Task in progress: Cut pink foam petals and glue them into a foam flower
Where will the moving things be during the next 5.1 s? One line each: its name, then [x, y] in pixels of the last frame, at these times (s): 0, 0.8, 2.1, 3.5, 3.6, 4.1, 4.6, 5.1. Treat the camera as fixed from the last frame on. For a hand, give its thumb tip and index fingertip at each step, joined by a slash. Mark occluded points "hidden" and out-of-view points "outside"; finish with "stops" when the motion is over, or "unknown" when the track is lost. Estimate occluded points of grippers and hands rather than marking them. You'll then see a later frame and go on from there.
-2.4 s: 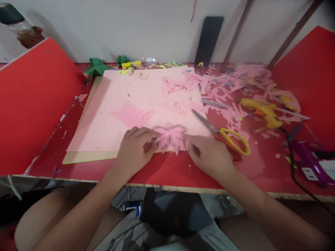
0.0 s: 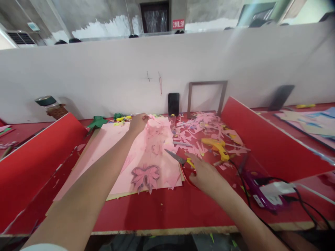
scissors with red and yellow handles: [186, 162] [191, 162] [182, 168] [203, 154] [204, 153] [198, 157] [190, 163] [190, 163]
pink foam scrap: [153, 123] [157, 139] [162, 146] hidden hidden hidden hidden hidden
small pink foam offcut: hidden hidden hidden hidden hidden [173, 130] [165, 135] [169, 138]
left hand: [148, 118]/[149, 120] [157, 134]/[150, 141] [163, 145]/[161, 155] [167, 136]/[168, 137] [173, 137]/[169, 141] [175, 132]/[171, 135] [168, 137]/[162, 131] [170, 139]/[167, 133]
right hand: [196, 173]/[186, 155] [180, 166]/[182, 165] [171, 168]/[179, 177] [192, 153]/[199, 165] [192, 151]/[198, 162] [187, 156]/[189, 159] [178, 164]/[181, 168] [180, 163]/[182, 169]

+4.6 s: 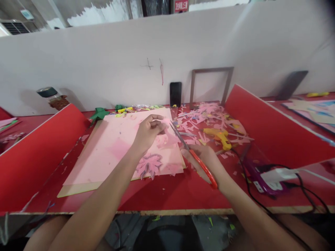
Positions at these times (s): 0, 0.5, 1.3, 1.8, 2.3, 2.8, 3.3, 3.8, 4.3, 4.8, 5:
scissors with red and yellow handles: [191, 151] [190, 149] [192, 148] [199, 144] [193, 150] [189, 152] [188, 155] [187, 155] [189, 151] [185, 158] [182, 161]
small pink foam petal: hidden hidden hidden hidden [172, 145] [166, 133] [170, 135] [169, 134] [168, 135] [156, 154] [155, 152]
left hand: [169, 125]/[163, 119] [171, 127]/[168, 121] [164, 123]/[161, 118] [169, 139]/[170, 140] [169, 151]/[169, 150] [169, 131]/[164, 131] [171, 133]/[163, 127] [170, 134]/[163, 126] [171, 135]/[166, 129] [155, 152]/[158, 153] [154, 153]/[156, 149]
right hand: [179, 152]/[182, 156] [180, 150]/[182, 156] [181, 149]/[185, 156] [187, 145]/[196, 155] [181, 154]/[181, 149] [179, 154]/[181, 153] [177, 156]/[178, 158] [179, 154]/[182, 162] [178, 153]/[184, 157] [176, 160]/[179, 159] [174, 164]/[177, 163]

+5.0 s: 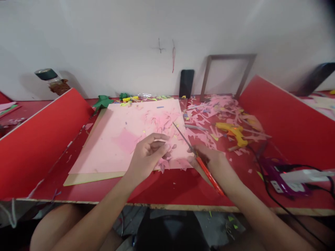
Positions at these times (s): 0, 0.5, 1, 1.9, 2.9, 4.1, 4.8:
scissors with red and yellow handles: [196, 155] [193, 163] [194, 163] [202, 156] [201, 150] [197, 173] [202, 160]
small pink foam petal: [169, 144] [164, 140] [172, 133] [185, 130] [181, 129] [167, 139] [165, 137]
left hand: [168, 145]/[169, 141] [167, 140]/[163, 144] [177, 131]/[173, 137] [191, 127]/[190, 130] [185, 127]/[181, 132] [169, 137]/[169, 145] [171, 138]/[168, 143]
right hand: [188, 158]/[190, 157] [185, 166]/[186, 163] [185, 165]/[185, 164] [190, 158]/[191, 157] [190, 157]/[194, 155] [184, 172]/[190, 179] [191, 159]/[191, 162]

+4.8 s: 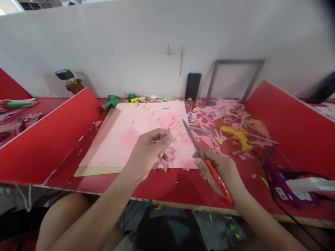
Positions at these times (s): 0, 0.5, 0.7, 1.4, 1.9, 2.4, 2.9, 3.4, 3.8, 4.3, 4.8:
scissors with red and yellow handles: [205, 160] [199, 167] [198, 169] [199, 174] [200, 174] [199, 173] [199, 159] [200, 154] [200, 155] [200, 153] [209, 150]
small pink foam petal: [171, 135] [171, 137] [169, 136] [167, 138] [168, 139] [168, 138] [166, 146] [164, 155] [167, 157] [161, 149] [163, 148]
left hand: [177, 137]/[173, 141] [173, 138]/[169, 133] [171, 137]/[169, 138] [169, 139]/[158, 129] [170, 139]/[154, 136] [169, 138]/[153, 136] [167, 148]/[165, 141] [165, 157]/[167, 155] [168, 159]/[172, 160] [161, 150]/[161, 150] [163, 148]/[164, 148]
right hand: [194, 158]/[194, 161] [187, 177]/[197, 175] [186, 177]/[193, 171] [186, 175]/[192, 181] [187, 174]/[194, 182] [187, 172]/[189, 177] [194, 159]/[197, 158] [201, 157]/[203, 155] [201, 158]/[202, 155] [202, 157]/[203, 152] [211, 154]/[213, 153]

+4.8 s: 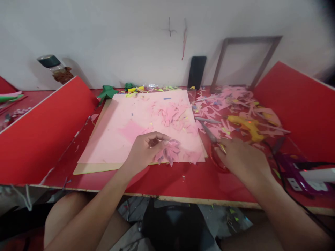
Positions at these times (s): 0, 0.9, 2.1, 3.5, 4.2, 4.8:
scissors with red and yellow handles: [216, 142] [224, 142] stops
small pink foam petal: [167, 142] [180, 146] [174, 143] [169, 143] stops
left hand: [167, 142]/[168, 141] [184, 147]/[179, 146] [176, 142]/[174, 144] [173, 143]/[169, 145] stops
right hand: [218, 146]/[220, 144] [203, 152]/[197, 148] [192, 130]/[192, 131] [185, 129]/[185, 130] [193, 121]/[191, 120] [186, 129]/[186, 132]

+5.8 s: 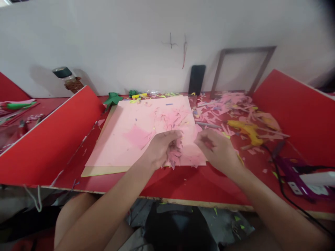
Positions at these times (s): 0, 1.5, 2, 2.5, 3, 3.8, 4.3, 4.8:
small pink foam petal: [179, 134] [191, 147] hidden hidden hidden hidden hidden hidden
pink foam strip: [189, 135] [195, 150] [196, 148] [194, 152] [199, 149] stops
left hand: [183, 134]/[182, 138] [192, 145]/[191, 150] [197, 150]/[191, 150] [196, 147]/[184, 142] [197, 150]/[195, 147] [197, 150]/[193, 149] [205, 155]/[203, 152] [206, 154]/[203, 152]
right hand: [198, 139]/[198, 142] [196, 151]/[197, 156] [197, 152]/[193, 152] [197, 154]/[200, 153] [214, 144]/[215, 150] [211, 150]/[210, 152] stops

